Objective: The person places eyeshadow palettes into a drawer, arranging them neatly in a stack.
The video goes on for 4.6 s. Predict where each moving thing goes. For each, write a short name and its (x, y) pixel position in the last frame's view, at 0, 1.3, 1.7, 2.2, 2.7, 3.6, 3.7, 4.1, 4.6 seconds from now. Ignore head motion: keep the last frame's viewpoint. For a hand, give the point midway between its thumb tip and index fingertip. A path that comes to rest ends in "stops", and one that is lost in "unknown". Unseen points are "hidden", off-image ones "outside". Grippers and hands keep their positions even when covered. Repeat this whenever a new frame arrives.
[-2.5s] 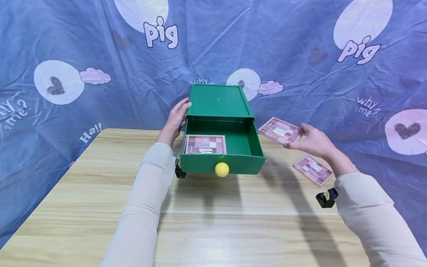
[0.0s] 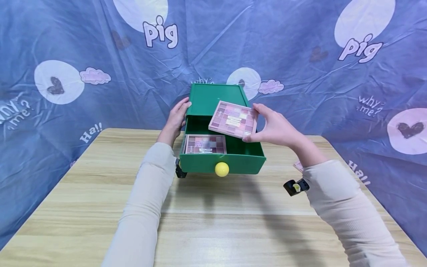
pink eyeshadow palette: (234, 120) (213, 137) (209, 141) (206, 143) stops
right hand: (253, 121) (231, 134) (226, 138) (222, 141) (221, 145) (230, 132) (232, 129) (245, 119) (272, 116)

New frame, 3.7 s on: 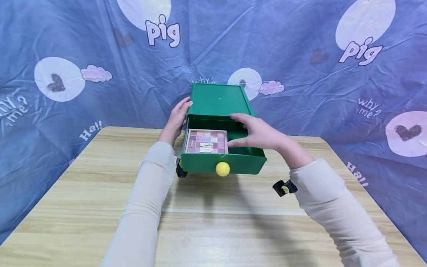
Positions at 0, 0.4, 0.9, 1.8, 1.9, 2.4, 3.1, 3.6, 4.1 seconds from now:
right hand: (234, 129) (247, 120) (274, 117) (307, 137) (308, 141) (315, 152) (322, 166) (323, 173) (328, 177)

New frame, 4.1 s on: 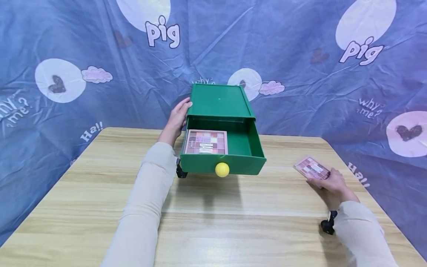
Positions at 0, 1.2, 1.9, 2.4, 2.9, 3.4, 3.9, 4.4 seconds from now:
pink eyeshadow palette: (312, 170) (313, 170) (313, 166) (308, 158) (306, 144) (304, 136) (300, 125) (293, 119)
right hand: (328, 177) (328, 180) (327, 170) (322, 162) (321, 149) (321, 141) (321, 126) (315, 120)

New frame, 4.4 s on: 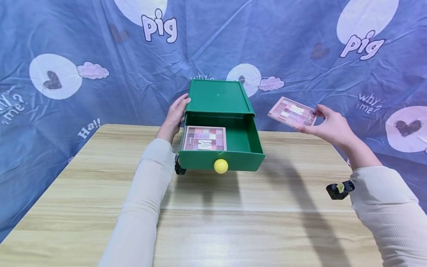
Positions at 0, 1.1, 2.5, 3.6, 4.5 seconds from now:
pink eyeshadow palette: (292, 114) (260, 110) (216, 126) (208, 136) (206, 137)
right hand: (314, 116) (281, 110) (236, 125) (224, 133) (223, 136)

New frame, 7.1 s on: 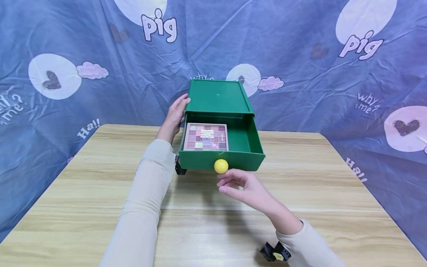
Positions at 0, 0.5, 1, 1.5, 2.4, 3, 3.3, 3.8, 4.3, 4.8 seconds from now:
pink eyeshadow palette: (207, 138) (207, 138) (207, 136) (207, 130) (207, 118) hidden hidden hidden hidden hidden
green drawer with yellow knob: (222, 151) (222, 151) (221, 149) (222, 141) (220, 129) (220, 125) stops
right hand: (223, 186) (218, 175) (219, 168) (219, 159) (220, 144) (218, 134) (218, 132) (218, 130) (218, 129) (212, 135)

